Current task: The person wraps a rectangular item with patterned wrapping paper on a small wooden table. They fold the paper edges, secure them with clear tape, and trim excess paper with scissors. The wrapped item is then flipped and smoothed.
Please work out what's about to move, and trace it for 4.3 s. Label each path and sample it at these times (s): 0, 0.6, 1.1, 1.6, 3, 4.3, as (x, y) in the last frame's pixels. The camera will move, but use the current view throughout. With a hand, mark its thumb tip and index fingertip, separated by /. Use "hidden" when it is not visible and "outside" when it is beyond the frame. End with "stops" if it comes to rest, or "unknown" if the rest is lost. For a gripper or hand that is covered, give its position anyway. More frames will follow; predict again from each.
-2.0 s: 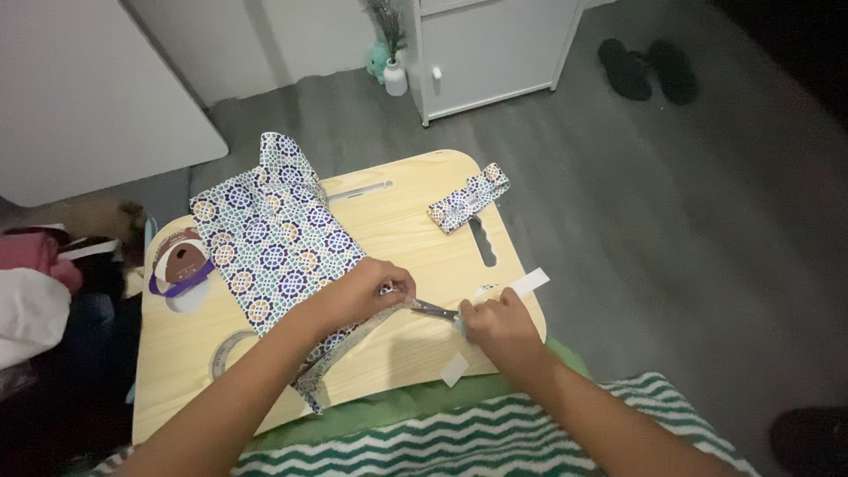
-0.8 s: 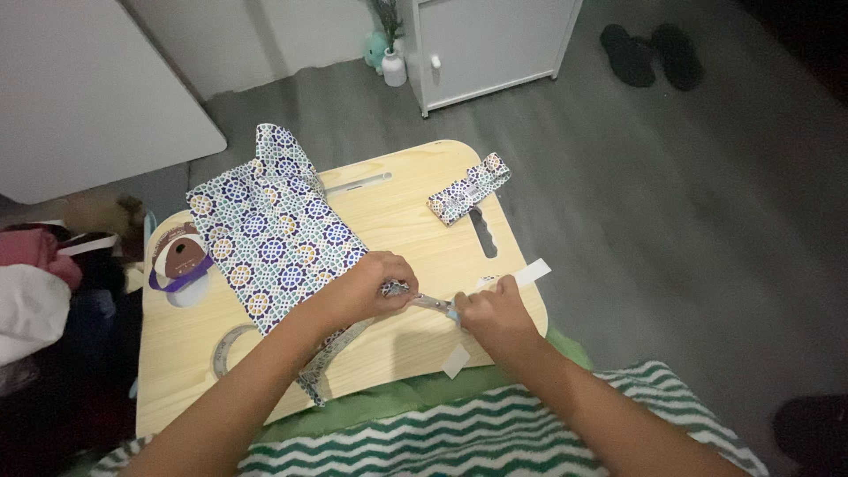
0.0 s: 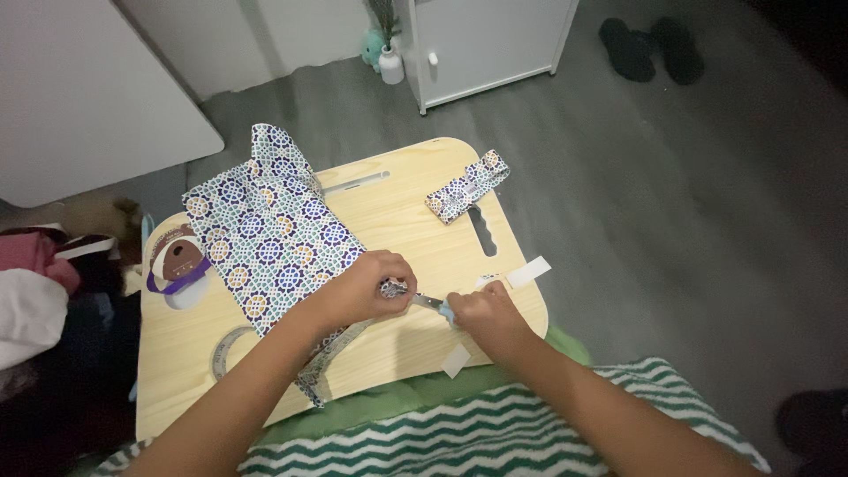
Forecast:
package wrapped in patterned paper: (276, 250) (277, 252) (267, 276) stops
blue-handled scissors: (441, 307) (434, 311) (445, 311) (493, 296) (430, 293) (356, 331)
roll of tape: (236, 351) (236, 351) (236, 351) (236, 351) (240, 304) (345, 350)
left hand: (408, 303)/(411, 293) (410, 305)/(412, 295) (407, 261)/(409, 256) (467, 290)/(467, 291) (247, 331)/(227, 308) (352, 367)/(341, 329)
right hand: (459, 318)/(461, 314) (444, 323)/(451, 312) (475, 316)/(462, 312) (520, 308)/(515, 303) (445, 317)/(439, 294) (358, 359)/(348, 328)

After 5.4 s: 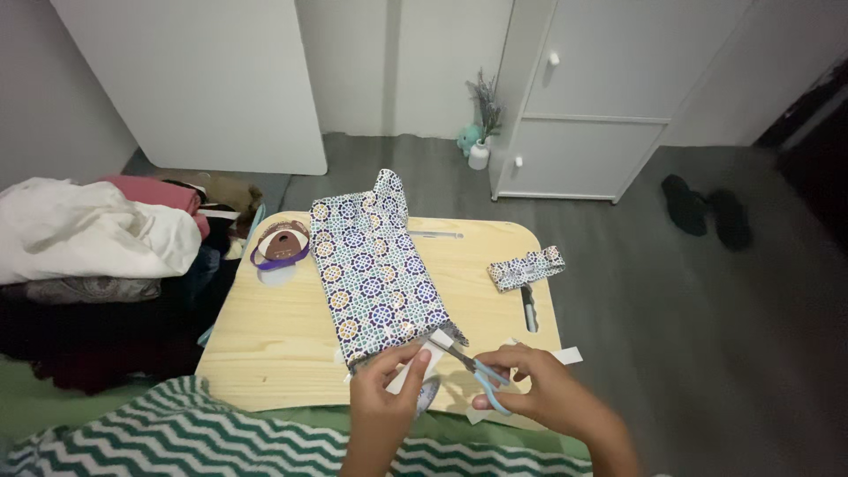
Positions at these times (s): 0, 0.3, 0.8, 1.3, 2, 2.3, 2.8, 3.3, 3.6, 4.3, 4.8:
roll of tape: (417, 386) (419, 387) (426, 392) (437, 377) (444, 384) (435, 388) (434, 374) (422, 365) (427, 369) (423, 366) (430, 385)
small white tape piece: hidden hidden hidden hidden (424, 351) (434, 334) (405, 309) (400, 309) (406, 315) (421, 323) (429, 345)
left hand: (424, 356)/(426, 351) (425, 355)/(427, 351) (430, 356)/(429, 347) (434, 360)/(436, 337) (433, 351)/(445, 353) (419, 351)/(430, 337) (435, 354)/(405, 306) (422, 348)/(395, 312) (428, 352)/(404, 317) (430, 352)/(419, 325) (429, 347)/(432, 347)
right hand: (474, 406)/(472, 370) (478, 406)/(471, 372) (481, 405)/(475, 376) (486, 402)/(479, 381) (496, 398)/(479, 389) (488, 407)/(499, 393) (477, 404)/(477, 357) (468, 409)/(472, 364) (470, 408)/(471, 370) (474, 399)/(473, 381) (474, 408)/(479, 401)

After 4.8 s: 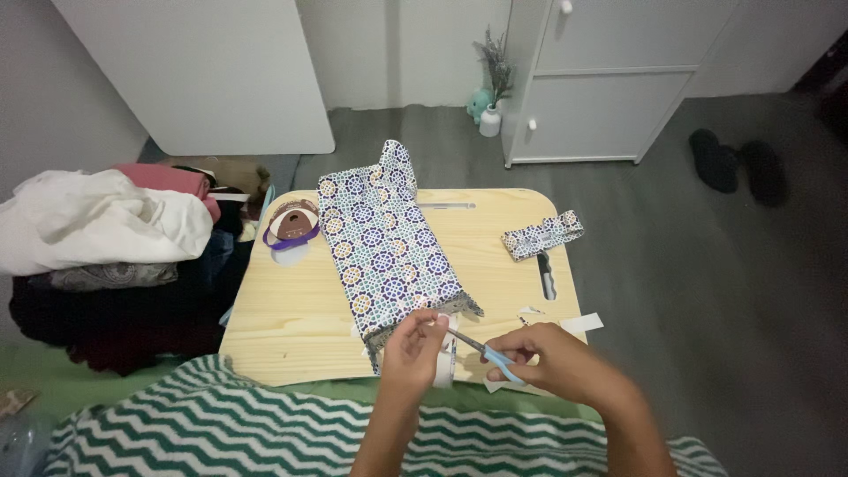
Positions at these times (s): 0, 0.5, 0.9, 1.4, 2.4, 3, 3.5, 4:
blue-handled scissors: (485, 350) (486, 354) (489, 355) (493, 359) (510, 366) (532, 340) (554, 334) (554, 334)
roll of tape: (444, 358) (448, 359) (454, 357) (457, 360) (454, 362) (461, 341) (490, 320) (530, 297)
small white tape piece: (441, 318) (461, 311) (465, 312) (466, 314) (464, 299) (439, 255) (464, 246) (452, 232)
left hand: (441, 320)/(444, 319) (447, 326)/(457, 315) (443, 323)/(461, 315) (442, 323)/(461, 318) (447, 322)/(459, 305) (444, 332)/(427, 264) (468, 312)/(454, 251) (447, 298)/(444, 235)
right hand: (489, 379)/(494, 373) (490, 384)/(493, 377) (494, 386)/(493, 377) (503, 383)/(493, 375) (512, 428)/(495, 361) (552, 348)/(549, 332) (505, 333)/(494, 276) (544, 280)/(539, 268)

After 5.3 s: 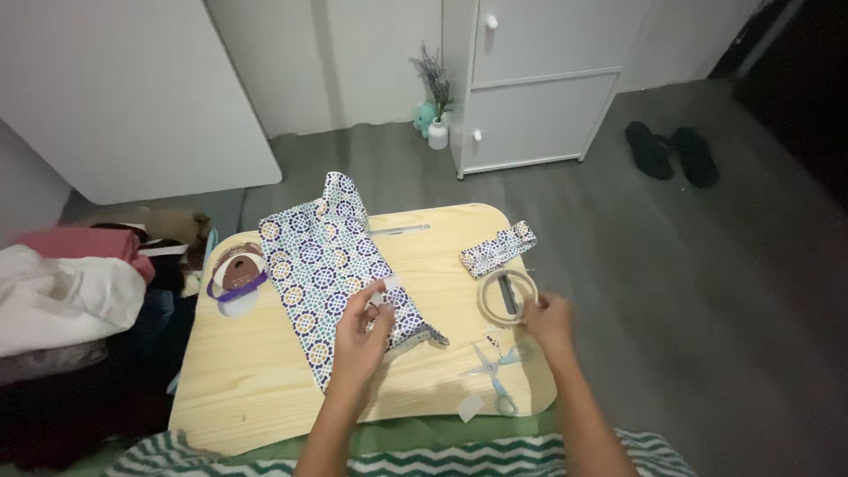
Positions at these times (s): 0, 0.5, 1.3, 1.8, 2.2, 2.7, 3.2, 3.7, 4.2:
small white tape piece: (392, 282) (408, 317) (457, 322) (447, 341) (433, 346) (431, 342) (432, 338) (434, 340) (439, 339)
small white tape piece: (376, 299) (388, 330) (376, 336) hidden hidden hidden hidden hidden hidden
left hand: (392, 306)/(387, 281) (405, 338)/(405, 323) (398, 344)/(368, 304) (420, 334)/(408, 280) (426, 336)/(412, 285) (425, 337)/(412, 291) (424, 334)/(413, 291) (425, 346)/(413, 293) (425, 335)/(412, 291)
right hand: (528, 300)/(525, 302) (488, 296)/(490, 270) (470, 326)/(469, 304) (457, 346)/(461, 328) (442, 352)/(459, 328) (438, 348)/(456, 328) (438, 346)/(453, 328) (439, 348)/(450, 334) (453, 355)/(472, 345)

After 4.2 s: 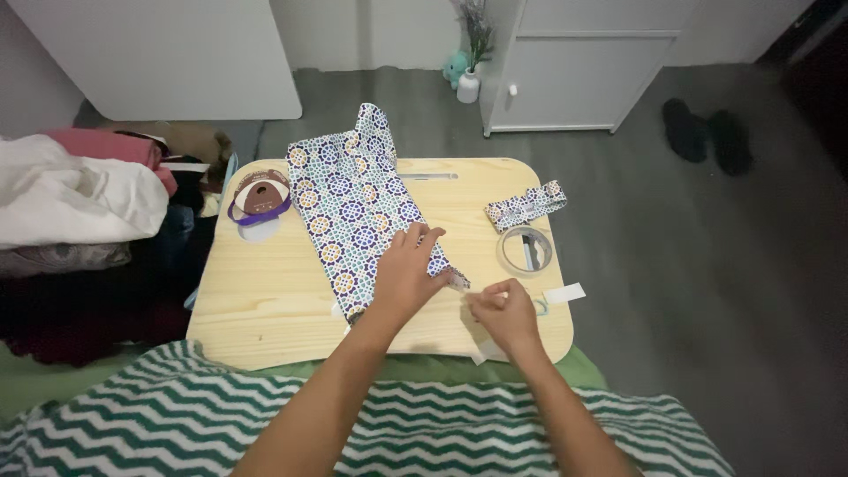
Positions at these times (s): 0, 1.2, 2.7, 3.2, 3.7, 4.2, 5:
package wrapped in patterned paper: (359, 216) (398, 209) stops
left hand: (449, 278)/(442, 232) (447, 303)/(459, 253) (335, 289)/(319, 254) (343, 308)/(339, 302) (347, 307)/(341, 302) stops
right hand: (472, 302)/(491, 295) (458, 312)/(468, 310) (371, 314)/(377, 317) (368, 312)/(370, 311) (365, 313)/(363, 312) (361, 312)/(363, 310) (358, 309)/(368, 314)

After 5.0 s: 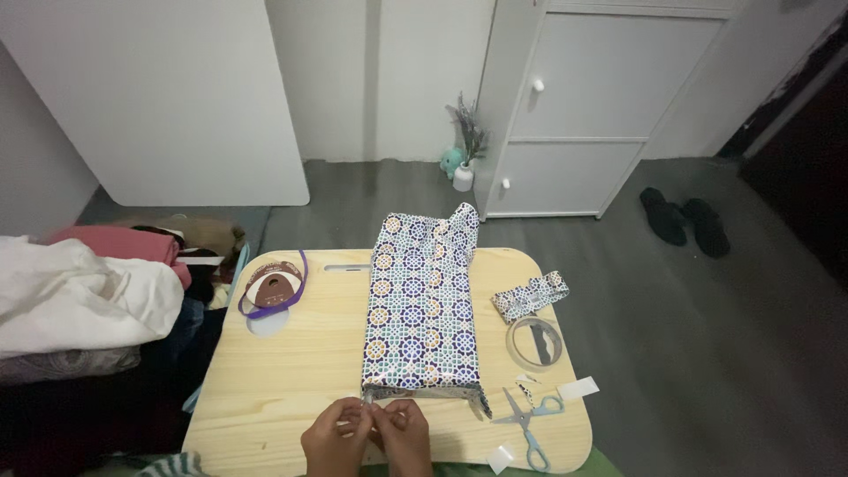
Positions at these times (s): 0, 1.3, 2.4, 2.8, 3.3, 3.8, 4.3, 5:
right hand: (375, 405)/(385, 410) (367, 404)/(381, 399) (374, 405)/(378, 397) (382, 408)/(380, 399) (384, 412)/(385, 399) (378, 414)/(380, 399) (393, 412)/(390, 406) (379, 412)/(380, 403)

